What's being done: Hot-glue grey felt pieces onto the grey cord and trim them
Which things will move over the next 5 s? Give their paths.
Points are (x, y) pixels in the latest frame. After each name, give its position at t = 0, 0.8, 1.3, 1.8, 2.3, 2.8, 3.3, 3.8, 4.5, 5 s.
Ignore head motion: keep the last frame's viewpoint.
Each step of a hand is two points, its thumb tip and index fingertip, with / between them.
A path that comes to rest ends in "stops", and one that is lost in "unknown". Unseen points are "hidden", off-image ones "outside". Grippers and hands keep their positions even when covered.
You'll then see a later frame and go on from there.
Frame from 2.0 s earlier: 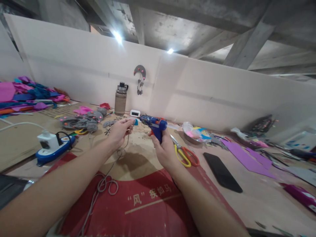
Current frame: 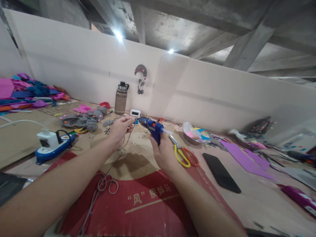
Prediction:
blue hot glue gun: (154, 127) (153, 127) (153, 127) (155, 126) (154, 137) hidden hidden hidden hidden hidden
small blue felt piece: (136, 122) (136, 121) (136, 121) (134, 120) (146, 126) (148, 129) (149, 131) (150, 132) stops
grey cord: (111, 169) (111, 170) (111, 170) (111, 169) (108, 175) stops
left hand: (137, 119)/(134, 121) (136, 118)/(134, 121) (136, 118)/(134, 121) (134, 117)/(132, 120) (144, 128)/(145, 127) (146, 129)/(147, 129) (149, 131)/(149, 130) (150, 133)/(151, 130) (149, 131)/(150, 132) (150, 131)/(149, 133)
right hand: (152, 137)/(152, 130) (152, 137)/(153, 131) (152, 137)/(153, 131) (153, 136)/(155, 129) (158, 133)/(160, 134) (151, 132)/(152, 132) stops

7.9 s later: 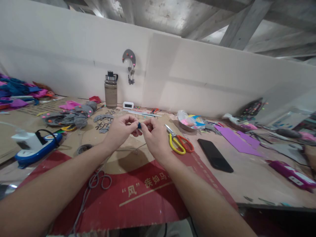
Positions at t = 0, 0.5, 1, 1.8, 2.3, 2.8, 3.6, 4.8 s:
left hand: (140, 123)/(139, 124) (142, 124)/(141, 124) (141, 121)/(139, 124) (141, 122)/(140, 123) (142, 123)/(140, 125) (137, 116)/(140, 125) (143, 123)/(143, 121) (140, 128)/(141, 129)
right hand: (142, 124)/(142, 126) (144, 124)/(143, 126) (143, 124)/(142, 124) (143, 124)/(143, 123) (143, 125)/(143, 128) (146, 127)/(145, 129) (149, 124)/(149, 126) (144, 129)/(144, 131)

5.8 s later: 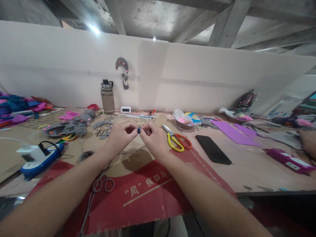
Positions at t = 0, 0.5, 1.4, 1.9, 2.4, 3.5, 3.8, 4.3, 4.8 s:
blue hot glue gun: hidden hidden hidden hidden hidden (149, 131) (149, 131) (148, 132) (148, 123)
small blue felt piece: (139, 130) (138, 132) (139, 132) (137, 129) (139, 129) (131, 122) (119, 113) stops
grey cord: (101, 177) (101, 178) (101, 178) (101, 178) (101, 178) (101, 178) (103, 172) (104, 170) (105, 169)
left hand: (136, 130)/(138, 131) (137, 130)/(138, 132) (138, 130)/(140, 131) (137, 126)/(138, 128) (139, 126)/(139, 128) (131, 120)/(131, 122) (117, 112)/(117, 113) stops
right hand: (142, 130)/(143, 133) (142, 130)/(143, 133) (142, 131)/(142, 133) (141, 129)/(142, 131) (142, 126)/(142, 128) (137, 132)/(135, 136) (129, 142)/(128, 149) (149, 137)/(154, 134) (150, 129)/(152, 127)

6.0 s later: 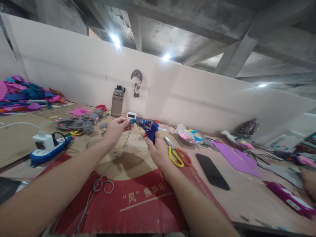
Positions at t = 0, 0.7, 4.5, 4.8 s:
blue hot glue gun: (150, 128) (149, 127) (148, 140) (148, 140)
small blue felt piece: (132, 121) (133, 122) (140, 125) (142, 128)
grey cord: (108, 169) (108, 170) (103, 176) (103, 177)
left hand: (132, 119)/(131, 121) (132, 120)/(132, 122) (138, 126)/(138, 126) (140, 129)/(141, 128)
right hand: (147, 137)/(146, 132) (146, 137)/(145, 132) (151, 135)/(154, 137) (142, 132)/(146, 130)

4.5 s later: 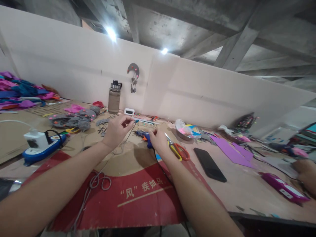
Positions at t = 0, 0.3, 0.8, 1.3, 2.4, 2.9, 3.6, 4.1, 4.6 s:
small blue felt piece: (136, 121) (138, 124) (141, 127) (142, 128) (142, 129) (144, 129) (146, 131) stops
left hand: (135, 122)/(135, 121) (136, 125)/(138, 124) (140, 125)/(140, 126) (140, 126)/(140, 127) (141, 127)/(141, 128) (139, 123)/(142, 127) (134, 123)/(131, 132) (136, 121)/(136, 124) (135, 123)/(133, 122)
right hand: (149, 130)/(152, 133) (139, 128)/(143, 125) (146, 127)/(145, 128) stops

